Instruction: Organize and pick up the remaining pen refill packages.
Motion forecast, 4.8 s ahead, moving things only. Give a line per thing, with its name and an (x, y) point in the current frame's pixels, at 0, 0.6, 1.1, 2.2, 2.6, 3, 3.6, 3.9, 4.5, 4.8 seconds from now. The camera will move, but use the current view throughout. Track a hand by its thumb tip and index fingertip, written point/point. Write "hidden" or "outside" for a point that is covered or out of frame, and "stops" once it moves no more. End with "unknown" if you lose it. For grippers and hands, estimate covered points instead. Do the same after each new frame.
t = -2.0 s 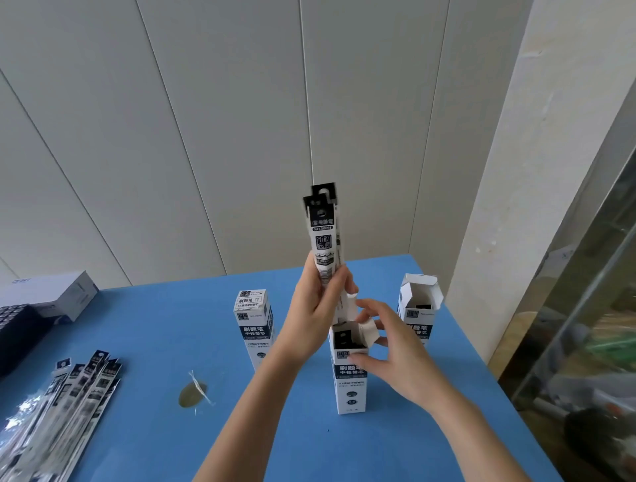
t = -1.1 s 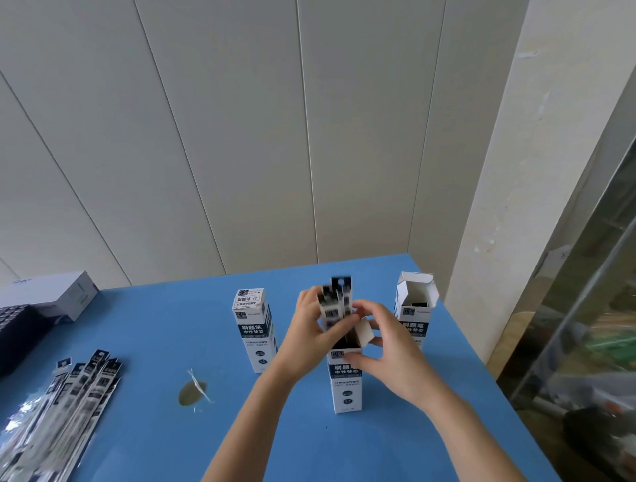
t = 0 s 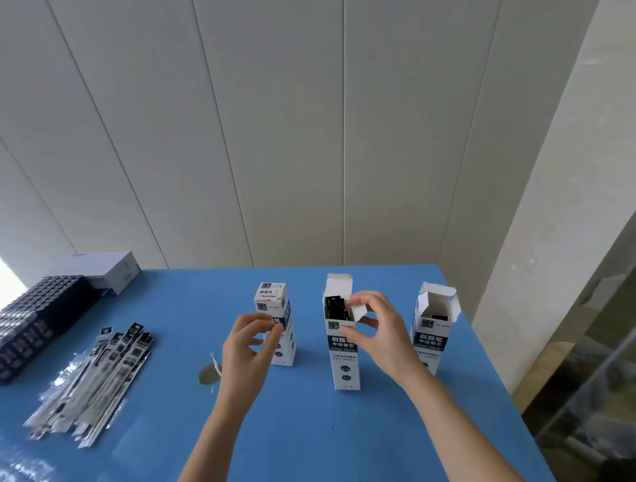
bunch of pen refill packages: hidden hidden hidden hidden hidden (118, 379) (132, 384) (135, 381) (137, 395) (124, 399)
left hand: (278, 327)/(284, 333) (248, 387)/(254, 395) (104, 452)/(109, 454) (29, 390)/(29, 391) (36, 385)/(44, 382) (55, 379)/(61, 380) (63, 385)/(35, 384) (58, 386)/(32, 383) (57, 375)/(48, 380) (65, 381)/(44, 384)
right hand: (340, 326)/(345, 305) (339, 340)/(356, 300) (258, 423)/(265, 403) (91, 369)/(114, 373) (101, 369)/(101, 375) (107, 365)/(128, 371) (103, 362)/(159, 358) (109, 375)/(144, 372) (136, 372)/(140, 375) (131, 375)/(117, 386)

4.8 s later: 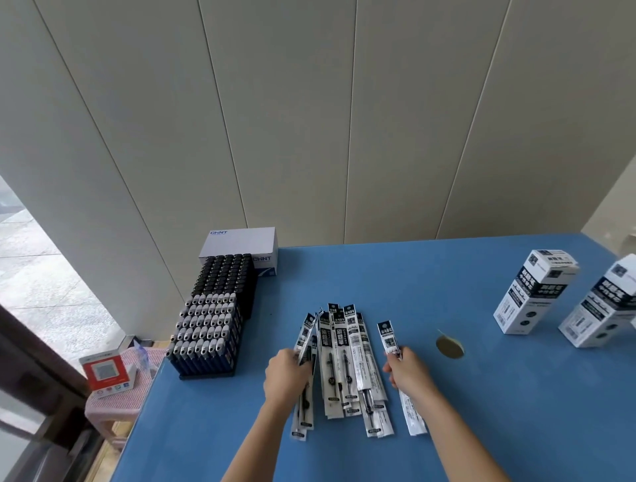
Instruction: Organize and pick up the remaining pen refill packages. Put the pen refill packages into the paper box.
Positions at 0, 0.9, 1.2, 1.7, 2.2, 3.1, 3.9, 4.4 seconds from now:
bunch of pen refill packages: (302, 356) (393, 375) (535, 409) outside outside (621, 266) outside (632, 271)
bunch of pen refill packages: (401, 377) (496, 410) outside outside outside outside outside outside
left hand: (303, 364)/(294, 369) (404, 368)/(411, 380) (542, 402)/(569, 416) outside outside (634, 270)/(635, 279) outside outside
right hand: (389, 352)/(387, 364) (470, 380)/(465, 389) (633, 411)/outside outside outside outside outside outside

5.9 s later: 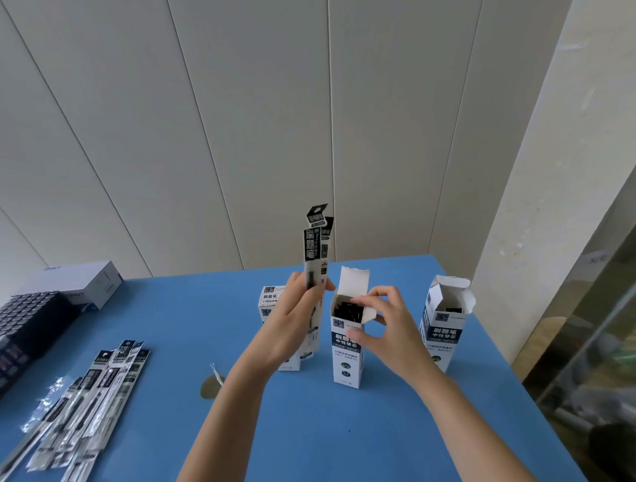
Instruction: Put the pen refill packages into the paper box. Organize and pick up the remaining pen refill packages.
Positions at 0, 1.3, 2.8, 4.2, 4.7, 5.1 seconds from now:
bunch of pen refill packages: (315, 278) (326, 278) (347, 312) hidden hidden hidden
left hand: (318, 280)/(336, 287) (341, 289)/(347, 287) (347, 307)/(356, 309) (274, 417)/(273, 405) outside outside
right hand: (346, 329)/(347, 301) (343, 340)/(347, 313) (351, 341)/(361, 301) (349, 432)/(351, 414) outside outside

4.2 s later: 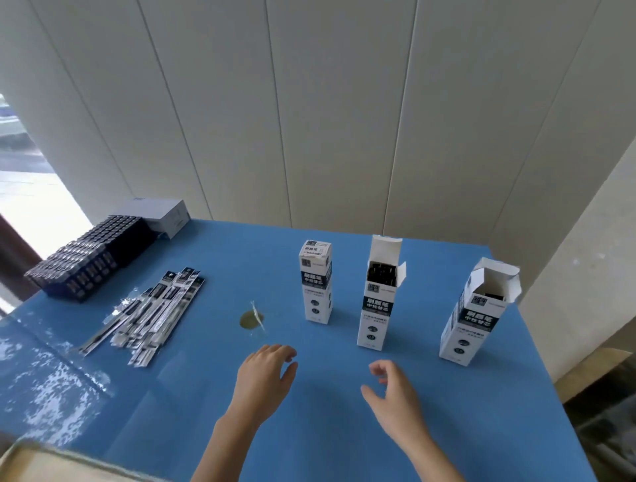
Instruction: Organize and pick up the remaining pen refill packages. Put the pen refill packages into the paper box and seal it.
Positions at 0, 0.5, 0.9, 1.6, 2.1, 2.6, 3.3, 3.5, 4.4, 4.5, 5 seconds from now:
bunch of pen refill packages: (111, 328) (111, 328) (111, 328) (116, 313) (127, 308) (142, 310) (123, 305) (145, 307) (299, 306) (311, 279) (361, 253)
bunch of pen refill packages: hidden hidden (179, 313) (179, 313) (191, 306) (180, 315) (171, 321) (189, 332) (429, 328) (442, 293) (437, 214)
left hand: (297, 353)/(298, 344) (149, 396)/(159, 385) (50, 397)/(65, 387) (95, 313)/(100, 306) (108, 315)/(106, 317) (133, 309)/(120, 308) (114, 311)/(114, 315) (129, 316)/(125, 324) (304, 327)/(305, 338) (314, 296)/(316, 304) (381, 267)/(364, 264)
right hand: (361, 385)/(367, 370) (216, 405)/(207, 405) (125, 389)/(125, 387) (155, 308)/(182, 302) (171, 308)/(180, 314) (160, 321)/(151, 318) (148, 322)/(149, 316) (163, 335)/(167, 328) (378, 343)/(384, 343) (389, 306)/(398, 305) (401, 230)/(410, 228)

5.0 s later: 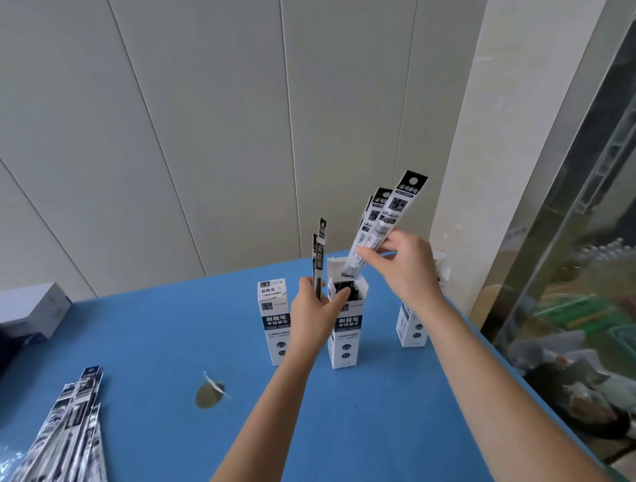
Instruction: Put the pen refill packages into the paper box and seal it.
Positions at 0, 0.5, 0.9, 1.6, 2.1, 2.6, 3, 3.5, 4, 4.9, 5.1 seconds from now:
bunch of pen refill packages: (319, 278) (319, 286) (319, 287) (314, 286) (312, 286) (312, 287) (315, 287) (308, 280) (311, 243) (307, 273) (308, 267)
bunch of pen refill packages: (380, 225) (362, 232) (342, 250) (339, 268) (341, 273) (337, 286) (342, 289) hidden hidden hidden hidden
left hand: (347, 285)/(328, 287) (332, 292)/(328, 300) (332, 291)/(333, 298) (327, 292)/(327, 302) (326, 291)/(326, 302) (325, 296)/(325, 303) (329, 293)/(329, 303) (321, 290)/(321, 301) (329, 253)/(343, 252) (329, 276)/(337, 271) (329, 273)/(337, 268)
right hand: (359, 246)/(364, 243) (347, 258)/(347, 249) (334, 279)/(340, 273) (332, 280)/(343, 281) (331, 273)/(338, 275) (337, 276)/(335, 275) (341, 279)/(334, 282) (346, 291)/(341, 268) (351, 294)/(349, 268) (347, 297)/(350, 270) (348, 298)/(349, 274)

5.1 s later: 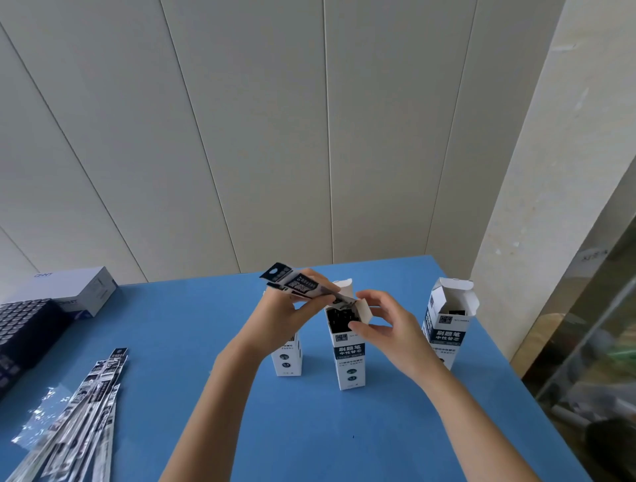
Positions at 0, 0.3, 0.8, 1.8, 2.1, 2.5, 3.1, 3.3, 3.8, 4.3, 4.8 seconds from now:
bunch of pen refill packages: (306, 285) (313, 273) (324, 278) (349, 296) (351, 298) (350, 300) (350, 305) (355, 313) (349, 312) hidden hidden
left hand: (328, 294)/(338, 290) (330, 287)/(340, 286) (341, 300)/(341, 296) (358, 305)/(346, 306) (354, 301)/(349, 301) (348, 296)/(342, 301) (351, 303)/(338, 307) (348, 298)/(344, 294) (350, 303)/(351, 306) (355, 304)/(360, 308) (352, 319)/(355, 323)
right hand: (350, 322)/(355, 295) (353, 321)/(358, 297) (352, 321)/(356, 295) (352, 316)/(355, 294) (353, 315)/(356, 294) (352, 318)/(355, 295) (352, 319)/(356, 297) (352, 321)/(357, 299) (352, 323)/(357, 299) (353, 319)/(354, 302) (355, 308)/(347, 297)

